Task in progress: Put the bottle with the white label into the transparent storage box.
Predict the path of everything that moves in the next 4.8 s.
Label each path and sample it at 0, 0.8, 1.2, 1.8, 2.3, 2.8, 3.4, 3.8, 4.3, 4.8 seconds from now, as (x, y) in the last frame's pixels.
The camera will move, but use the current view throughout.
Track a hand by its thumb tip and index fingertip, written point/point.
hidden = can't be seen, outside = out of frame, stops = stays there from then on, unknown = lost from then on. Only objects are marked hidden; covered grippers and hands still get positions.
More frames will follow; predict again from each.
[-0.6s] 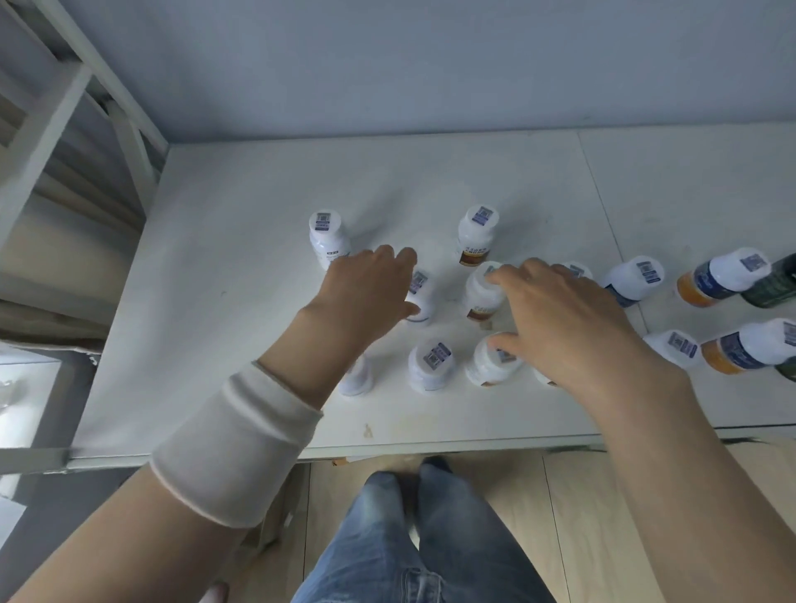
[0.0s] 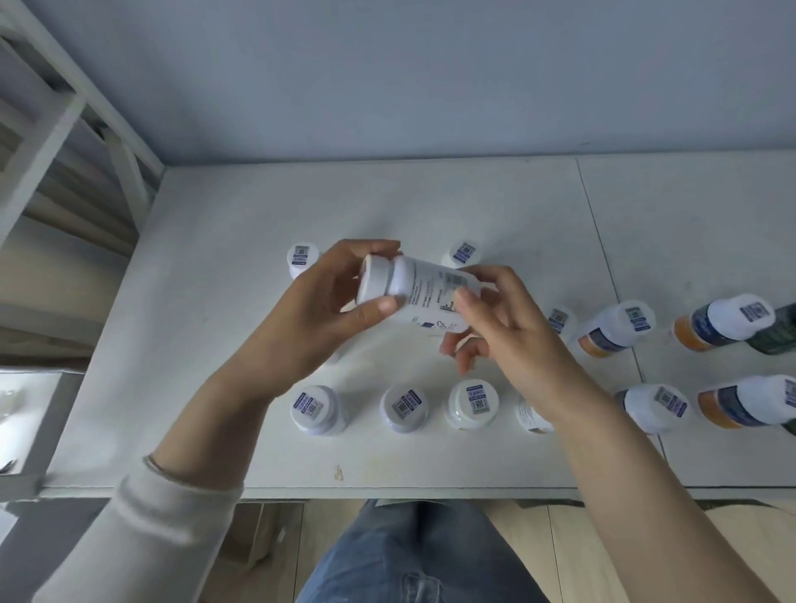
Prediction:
white pill bottle with blue-striped white label: (420, 293) (422, 293) (414, 304) (417, 303) (401, 323) (393, 330) stops
white pill bottle with blue-striped white label: hidden hidden hidden (316, 352) (316, 352) (316, 352) (209, 323) (185, 353) (191, 336) (254, 332)
left hand: (410, 299)/(407, 254) (379, 291)/(393, 266) (378, 263)/(400, 267) (387, 254)/(411, 266) (409, 332)/(415, 292) (352, 340)/(351, 293) (183, 300)/(204, 280) (152, 330)/(184, 295) (165, 295)/(230, 275) (266, 309)/(267, 270)
right hand: (453, 296)/(451, 278) (427, 340)/(458, 281) (407, 350)/(440, 291) (447, 336)/(470, 283) (467, 341)/(472, 281) (426, 354)/(438, 294) (239, 355)/(269, 303) (235, 394)/(245, 324) (184, 377)/(235, 301) (352, 365)/(364, 298)

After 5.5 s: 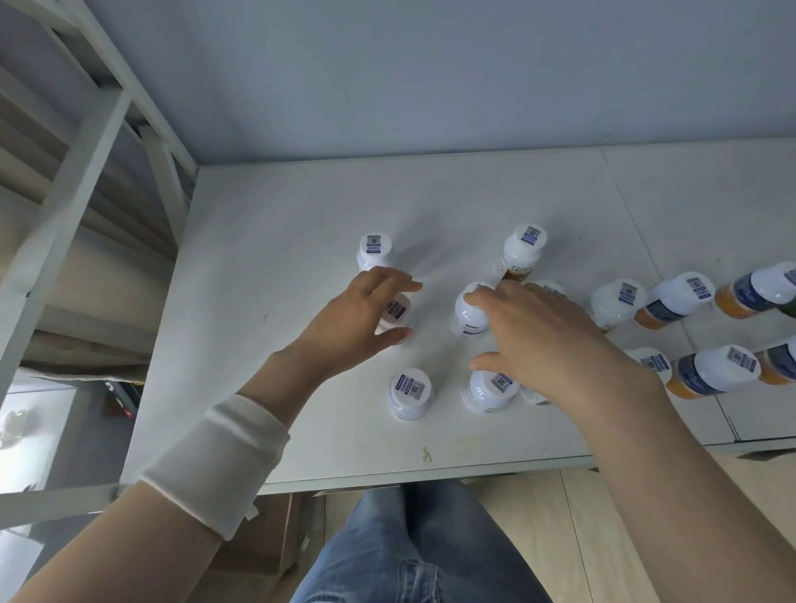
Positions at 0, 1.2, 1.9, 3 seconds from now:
white pill bottle with blue-striped white label: (374, 252) (439, 253) (411, 242) (383, 265)
left hand: (407, 327)/(418, 282) (419, 234)/(423, 207) (373, 190)/(411, 213) (386, 268)/(400, 230)
right hand: (457, 349)/(465, 290) (470, 283)/(480, 212) (408, 259)/(425, 192) (443, 282)/(448, 236)

